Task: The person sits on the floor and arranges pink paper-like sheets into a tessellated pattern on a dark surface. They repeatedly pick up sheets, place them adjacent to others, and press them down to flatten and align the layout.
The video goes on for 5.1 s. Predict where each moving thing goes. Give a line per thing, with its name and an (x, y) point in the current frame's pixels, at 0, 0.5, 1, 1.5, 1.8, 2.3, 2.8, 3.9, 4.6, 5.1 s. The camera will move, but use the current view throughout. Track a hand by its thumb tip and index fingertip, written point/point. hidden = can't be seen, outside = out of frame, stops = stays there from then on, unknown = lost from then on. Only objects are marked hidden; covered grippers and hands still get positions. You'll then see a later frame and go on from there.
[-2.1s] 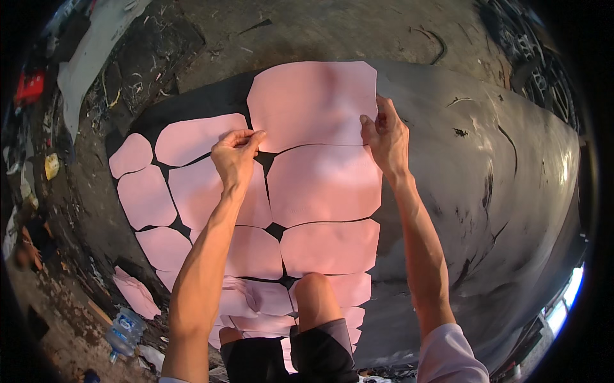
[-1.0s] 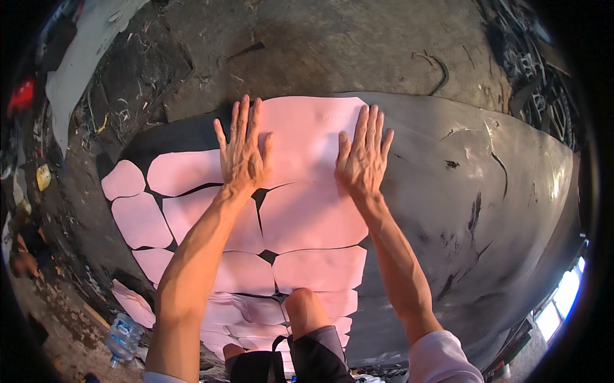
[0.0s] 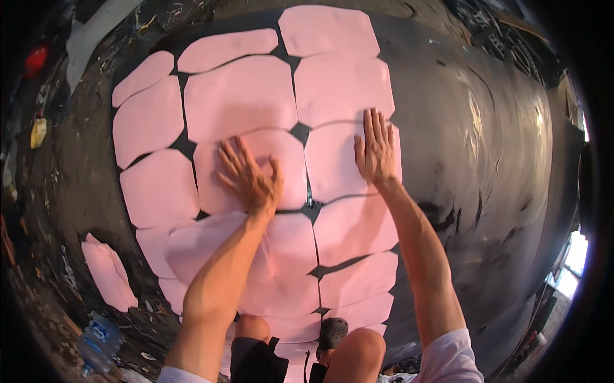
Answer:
pink sheet: hidden (213, 241) (223, 226) outside (348, 369) (401, 361) (392, 354) stops
pink sheet: hidden hidden hidden (223, 266) (223, 266) (223, 266) (223, 266) (223, 266) (193, 204) (214, 259)
left hand: (271, 158)/(235, 137) (182, 246)/(151, 243) (222, 238)/(197, 237) outside/(345, 377) (326, 368)/(332, 357) (373, 361)/(371, 357) (371, 356)/(366, 356) (364, 361)/(379, 353) (168, 230)/(149, 230) (212, 257)/(207, 259)
right hand: (358, 137)/(369, 110) (335, 291)/(336, 277) outside outside (374, 373)/(371, 362) (417, 364)/(422, 360) (409, 352)/(413, 348) (392, 344)/(406, 339) (367, 361)/(374, 355) (374, 359)/(378, 355)

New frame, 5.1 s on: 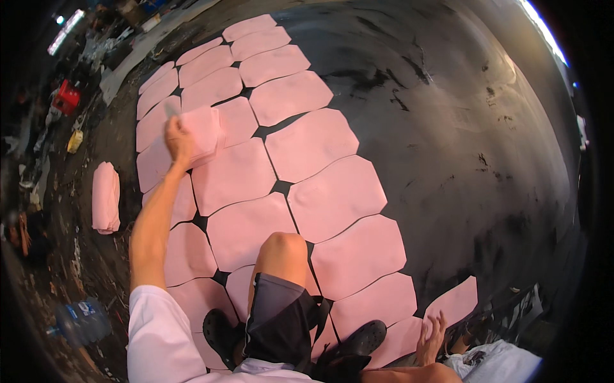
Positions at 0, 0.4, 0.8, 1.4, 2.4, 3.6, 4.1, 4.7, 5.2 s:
pink sheet: (196, 132) (454, 248) (437, 293) (451, 272) stops
pink sheet: hidden (209, 137) (209, 137) (209, 137) (209, 137) (207, 132) (187, 146) (201, 132) (222, 128)
left hand: (194, 123)/(190, 124) (423, 247)/(411, 237) (399, 290)/(397, 274) (423, 290)/(411, 293) (388, 276)/(394, 259) (197, 137)/(193, 129) (164, 155)/(159, 161) (181, 137)/(180, 137) (199, 108)/(194, 116)
right hand: (428, 330)/(433, 321) (473, 269)/(463, 246) (460, 297)/(464, 280) (473, 264)/(475, 253) (447, 259)/(464, 248) (417, 299)/(426, 287) (411, 296)/(410, 289) (410, 285)/(407, 280) (413, 278)/(410, 273)

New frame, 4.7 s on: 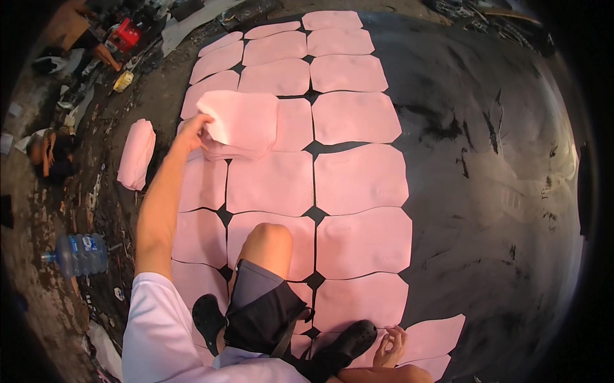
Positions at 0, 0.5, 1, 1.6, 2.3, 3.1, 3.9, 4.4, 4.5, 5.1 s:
pink sheet: (238, 119) (261, 122) (431, 230) (452, 295) stops
pink sheet: hidden hidden (241, 125) (241, 125) (241, 125) (241, 125) (270, 123) (399, 277) (399, 262) (453, 232)
left hand: (215, 119)/(216, 117) (241, 94)/(235, 100) (397, 233)/(387, 202) (407, 302)/(400, 297) (401, 299)/(393, 285) (281, 172)/(274, 163) (255, 140)/(258, 128) (323, 211)/(336, 202) (322, 221)/(342, 225) (415, 249)/(407, 246)
right hand: (390, 336)/(389, 331) (396, 331)/(394, 326) (459, 259)/(443, 236) (476, 294)/(479, 283) (467, 289)/(478, 276) (399, 290)/(418, 275) (387, 285)/(413, 263) (446, 295)/(455, 279) (441, 287)/(449, 272) (484, 239)/(489, 229)

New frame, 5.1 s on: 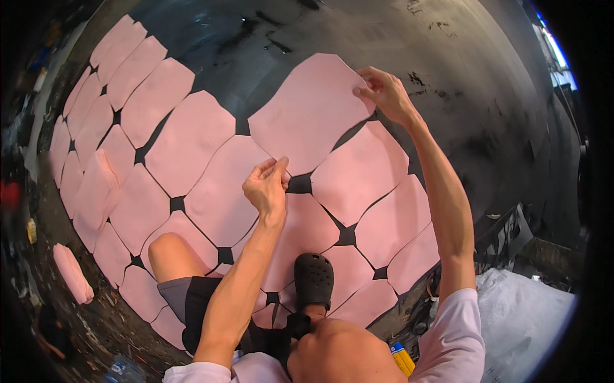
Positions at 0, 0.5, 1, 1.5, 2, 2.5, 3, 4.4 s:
pink sheet: (96, 190) (96, 190) (96, 190) (96, 190) (96, 190) (96, 190) (106, 207) (260, 68)
left hand: (284, 160)/(278, 162) (286, 160)/(277, 165) (285, 163)/(266, 149) (289, 168)/(277, 135) (293, 172)/(275, 137) (153, 170)/(144, 159) (94, 232)/(90, 237) (244, 111)/(240, 117)
right hand: (356, 91)/(355, 79) (351, 100)/(352, 91) (352, 100)/(355, 81) (351, 93)/(356, 70) (330, 108)/(342, 85) (306, 147)/(319, 116) (293, 152)/(308, 122) (301, 57)/(304, 44)

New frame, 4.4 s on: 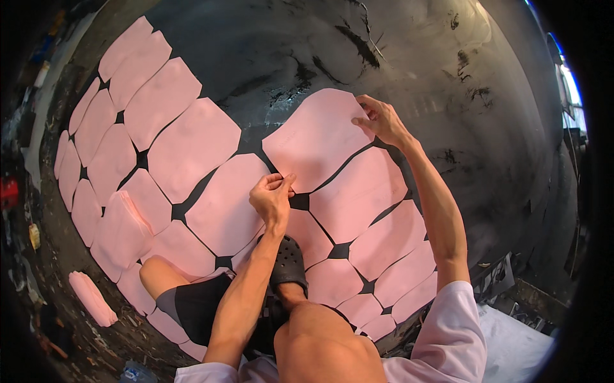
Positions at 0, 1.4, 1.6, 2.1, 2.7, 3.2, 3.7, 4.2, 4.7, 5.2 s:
pink sheet: (123, 228) (123, 228) (135, 228) (134, 224) (135, 211) (255, 204) (278, 181) (275, 88) stops
left hand: (292, 174)/(285, 177) (115, 253)/(108, 261) (126, 254)/(123, 262) (123, 248)/(120, 257) (120, 238)/(113, 232) (226, 234)/(191, 194) (249, 217)/(241, 212) (245, 125)/(239, 124) (244, 125)/(239, 124) (241, 120)/(238, 123)
right hand: (354, 121)/(356, 103) (292, 156)/(306, 128) (294, 168)/(302, 140) (295, 170)/(303, 140) (287, 169)/(294, 138) (287, 196)/(264, 176) (317, 151)/(312, 133) (308, 61)/(310, 51) stops

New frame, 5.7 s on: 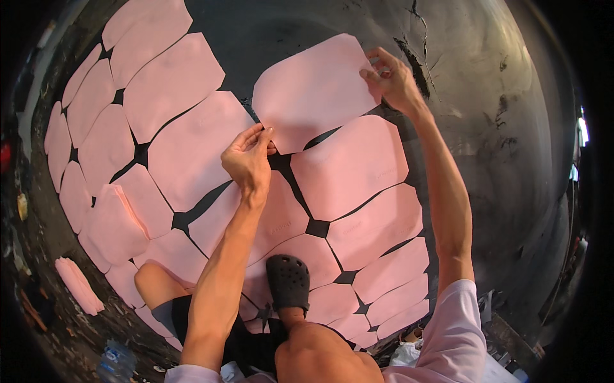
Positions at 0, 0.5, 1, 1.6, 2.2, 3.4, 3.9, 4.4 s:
pink sheet: (116, 224) (116, 224) (116, 224) (116, 224) (127, 216) hidden (38, 105) outside
pink sheet: hidden hidden hidden hidden hidden hidden (59, 129) (116, 194)
left hand: (267, 128)/(261, 126) (277, 130)/(262, 110) (278, 141)/(258, 112) (114, 240)/(107, 245) (124, 243)/(120, 245) (8, 194)/(12, 201) unknown
right hand: (360, 70)/(364, 57) (373, 70)/(380, 54) (310, 72)/(328, 46) (273, 119)/(279, 85) (278, 121)/(287, 82) (49, 196)/(11, 186) (74, 137)/(35, 128) outside

